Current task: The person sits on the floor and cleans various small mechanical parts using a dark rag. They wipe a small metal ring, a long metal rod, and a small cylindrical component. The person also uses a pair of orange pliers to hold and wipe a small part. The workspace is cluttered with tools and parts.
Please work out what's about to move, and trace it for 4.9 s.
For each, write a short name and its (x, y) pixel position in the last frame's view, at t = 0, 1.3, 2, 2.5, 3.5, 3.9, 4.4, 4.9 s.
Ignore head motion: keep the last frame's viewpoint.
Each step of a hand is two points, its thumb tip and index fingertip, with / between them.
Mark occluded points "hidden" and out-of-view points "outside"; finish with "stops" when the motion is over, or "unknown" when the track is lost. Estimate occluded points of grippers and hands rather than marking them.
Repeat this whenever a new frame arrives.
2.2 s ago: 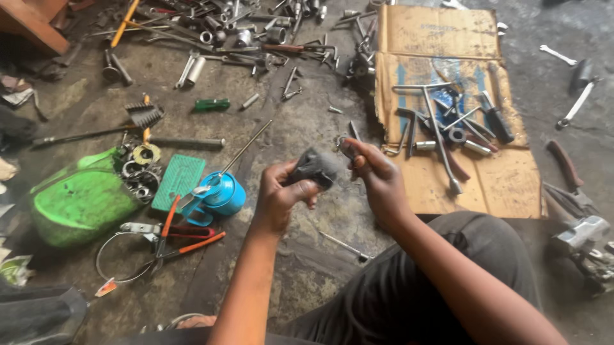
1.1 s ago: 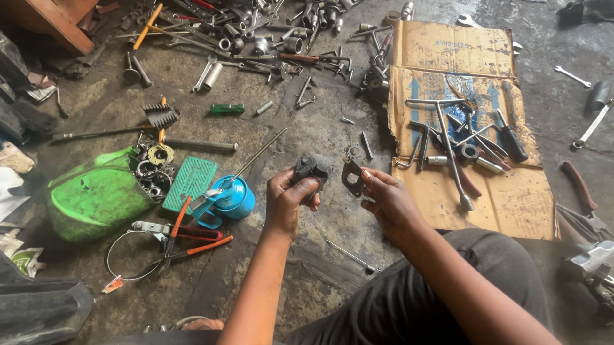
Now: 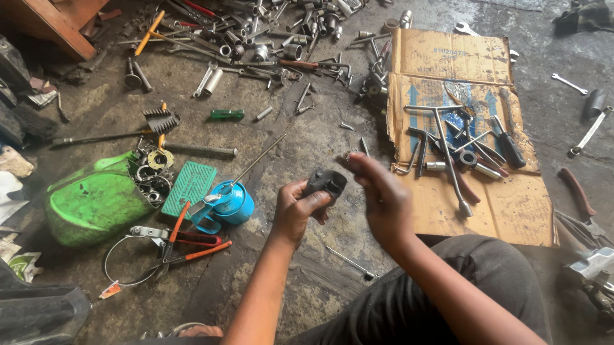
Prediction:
dark grey rag: (325, 183) (307, 170) (305, 174) (304, 173) (299, 175) (270, 164) (313, 179) (327, 184)
oval metal flange with ring: (345, 161) (355, 174) (345, 183) (345, 183) (344, 181) (350, 178) (345, 179) (344, 184)
left hand: (326, 194)/(329, 195) (302, 179)/(304, 176) (315, 176)/(313, 191) (316, 177)/(306, 183) (303, 182)/(291, 183) (280, 174)/(263, 170) (316, 177)/(320, 184) (320, 181)/(326, 187)
right hand: (360, 177)/(356, 157) (368, 182)/(359, 165) (355, 187)/(347, 175) (362, 181)/(350, 175) (362, 183)/(349, 175) (368, 180)/(356, 171) (354, 187)/(353, 172) (353, 186)/(343, 162)

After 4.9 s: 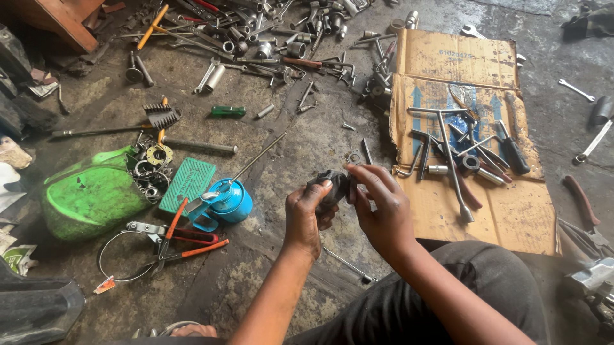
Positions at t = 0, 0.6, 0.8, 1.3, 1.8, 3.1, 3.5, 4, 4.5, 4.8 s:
dark grey rag: (331, 187) (325, 183) (326, 179) (329, 192) (340, 190) (332, 194) (335, 193) (341, 192) (328, 184) (352, 197)
oval metal flange with ring: (349, 187) (345, 187) (346, 185) (347, 189) (383, 177) (352, 198) (361, 191) (379, 179) (386, 171) (390, 166)
left hand: (324, 183)/(330, 189) (323, 183)/(327, 190) (324, 183)/(327, 187) (342, 203)/(339, 189) (339, 208)/(338, 188) (345, 208)/(350, 195) (339, 209)/(343, 199) (338, 211)/(345, 201) (322, 197)/(330, 190) (354, 209)/(358, 206)
right hand: (358, 189)/(349, 165) (351, 192)/(353, 167) (356, 189)/(351, 166) (354, 196)/(339, 179) (384, 188)/(378, 159) (361, 202)/(350, 185) (368, 208)/(361, 191) (380, 194)/(379, 162) (408, 169)/(390, 150) (408, 163)/(391, 149)

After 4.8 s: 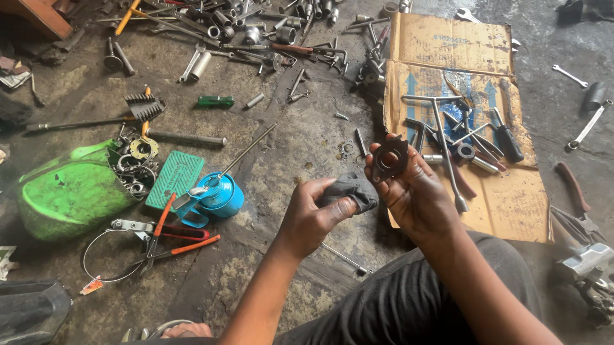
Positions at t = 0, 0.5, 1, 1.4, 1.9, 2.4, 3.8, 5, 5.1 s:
dark grey rag: (350, 192) (351, 192) (348, 189) (338, 177) (325, 173) (296, 163) (339, 181) (301, 165) (313, 171)
oval metal flange with ring: (390, 159) (381, 165) (383, 163) (359, 186) (356, 178) (361, 169) (369, 168) (348, 183) (353, 181)
left hand: (353, 205)/(357, 201) (354, 193)/(347, 210) (346, 186)/(347, 202) (330, 172)/(334, 185) (326, 173)/(328, 188) (294, 159)/(300, 166) (336, 187)/(339, 194) (300, 165)/(304, 170) (317, 176)/(319, 180)
right hand: (408, 156)/(390, 140) (403, 164)/(386, 146) (405, 159)/(385, 145) (371, 184)/(356, 169) (359, 192)/(355, 166) (376, 164)/(358, 158) (388, 159)/(370, 152) (342, 197)/(354, 178) (339, 194)/(351, 175)

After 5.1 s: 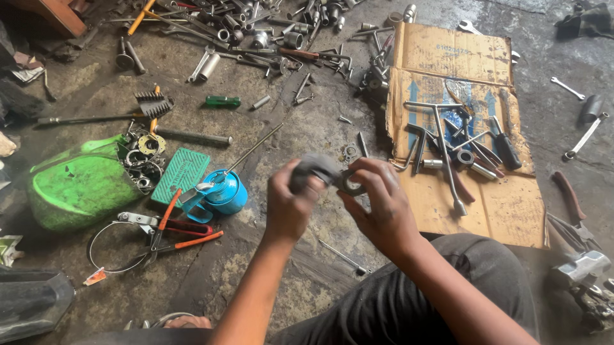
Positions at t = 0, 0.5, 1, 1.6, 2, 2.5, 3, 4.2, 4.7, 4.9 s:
dark grey rag: (314, 172) (287, 162) (331, 182) (312, 169) (302, 169) (292, 171) (338, 188) (320, 176) (315, 174) (314, 176)
oval metal flange with ring: (352, 182) (357, 171) (353, 164) (348, 179) (336, 187) (354, 186) hidden (354, 188) (344, 194) (354, 199)
left hand: (318, 176)/(319, 180) (278, 164)/(282, 167) (336, 194)/(335, 193) (320, 174)/(317, 177) (302, 174)/(305, 177) (293, 183)/(295, 169) (346, 198)/(339, 189) (325, 184)/(324, 176) (319, 181)/(318, 179) (316, 181)/(320, 175)
right hand: (338, 194)/(350, 176) (373, 175)/(358, 165) (370, 173)/(366, 166) (363, 184)/(357, 177) (347, 192)/(338, 179) (354, 194)/(356, 179) (325, 216)/(324, 200) (354, 175)/(353, 174) (341, 198)/(343, 200) (354, 192)/(354, 191)

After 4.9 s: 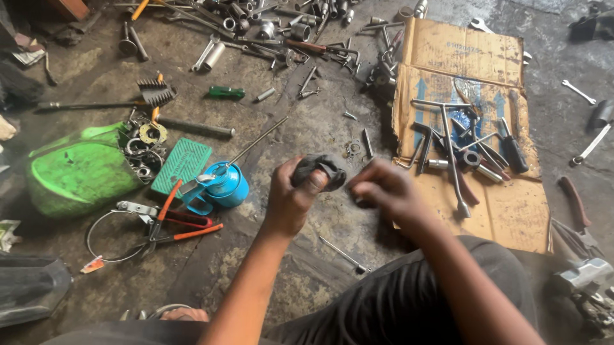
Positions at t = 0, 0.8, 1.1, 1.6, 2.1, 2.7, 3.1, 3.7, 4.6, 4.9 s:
dark grey rag: (319, 171) (335, 178) (333, 177) (332, 175) (320, 167) (322, 170) (335, 176) (329, 175) (304, 163) (303, 165)
oval metal flange with ring: (359, 195) (373, 171) (368, 180) (361, 185) (368, 159) (357, 171) (364, 161) (360, 177) (365, 170) (405, 154)
left hand: (322, 176)/(325, 169) (342, 183)/(345, 180) (344, 180)/(340, 182) (346, 177)/(332, 183) (333, 171)/(320, 176) (337, 173)/(323, 175) (347, 180)/(335, 181) (341, 175)/(341, 176) (308, 163)/(307, 165) (309, 166)/(305, 168)
right hand: (359, 188)/(359, 187) (383, 156)/(377, 158) (370, 169)/(368, 173) (372, 168)/(367, 169) (382, 157)/(384, 155) (357, 171)/(358, 170) (364, 156)/(366, 163) (365, 168)/(362, 172) (379, 163)/(370, 168) (418, 155)/(407, 150)

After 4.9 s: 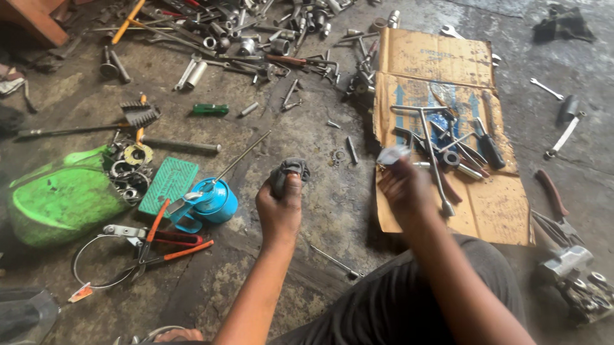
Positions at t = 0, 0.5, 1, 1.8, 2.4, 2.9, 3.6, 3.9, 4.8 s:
dark grey rag: (291, 173) (285, 176) (287, 174) (277, 180) (294, 165) (291, 148) (223, 129) (305, 203) (355, 216)
oval metal flange with ring: (392, 155) (431, 110) stops
long metal rod: (181, 145) (181, 145) (181, 145) (181, 145) (181, 145) (229, 158) (333, 149) (335, 201) (362, 177)
left hand: (296, 174)/(294, 176) (288, 175)/(291, 182) (290, 171)/(298, 172) (277, 178)/(289, 181) (296, 164)/(311, 158) (296, 149)/(299, 156) (231, 133)/(243, 140) (313, 213)/(304, 196) (344, 235)/(340, 200)
right hand: (403, 157)/(393, 153) (337, 177)/(330, 174) (338, 170)/(346, 154) (315, 224)/(308, 207) (242, 169)/(235, 144) (238, 172)/(237, 161) (319, 149)/(330, 142) (351, 188)/(355, 177) (374, 162)/(364, 166)

